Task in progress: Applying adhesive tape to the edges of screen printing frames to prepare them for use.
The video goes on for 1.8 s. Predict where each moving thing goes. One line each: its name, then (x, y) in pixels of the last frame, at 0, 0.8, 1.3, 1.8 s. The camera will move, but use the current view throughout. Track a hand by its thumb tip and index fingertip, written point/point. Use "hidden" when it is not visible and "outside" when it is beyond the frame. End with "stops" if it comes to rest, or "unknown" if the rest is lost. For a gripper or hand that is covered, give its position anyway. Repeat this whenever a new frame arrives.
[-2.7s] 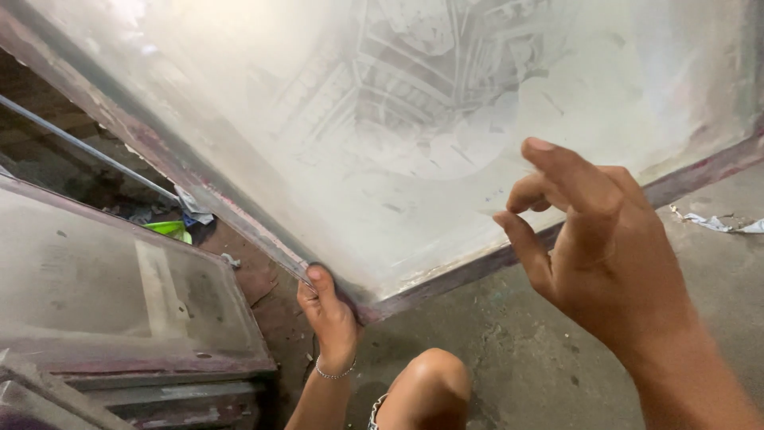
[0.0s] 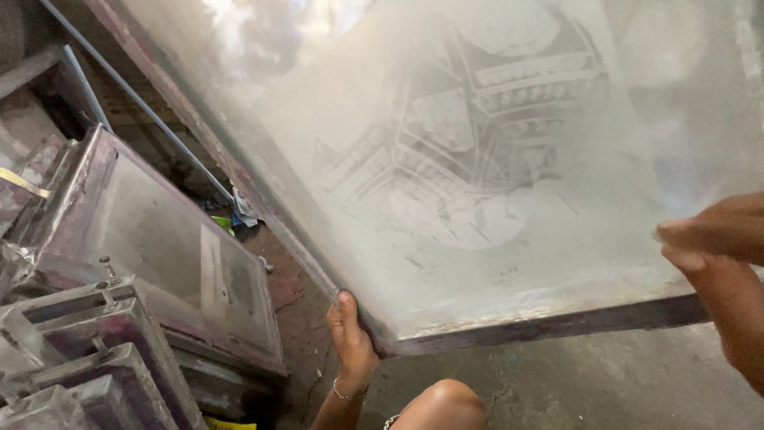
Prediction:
screen printing frame with faint stencil design: (466, 131) (516, 168) (521, 169) (511, 166)
left hand: (341, 295)/(362, 278) (380, 318)/(377, 343) (375, 327)/(398, 318) (382, 322)/(401, 319)
right hand: (690, 242)/(669, 227) (531, 116)/(505, 88) unknown

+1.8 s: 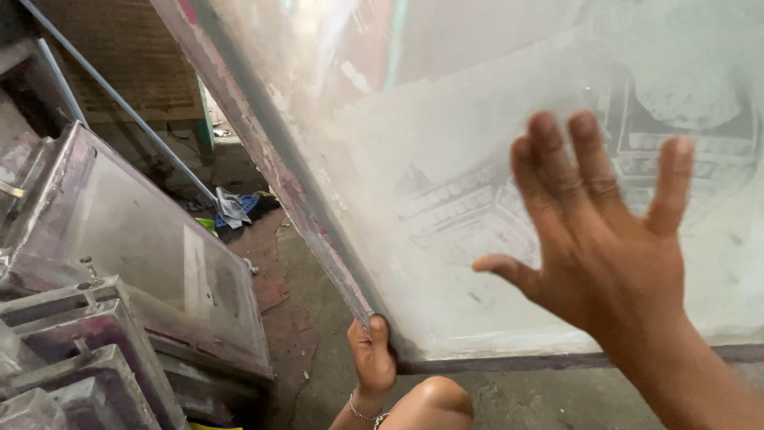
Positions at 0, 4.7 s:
screen printing frame with faint stencil design: (501, 167) (172, 303)
left hand: (375, 319)/(393, 316) (165, 391)/outside
right hand: (466, 271)/(525, 130) (479, 233)/(489, 260)

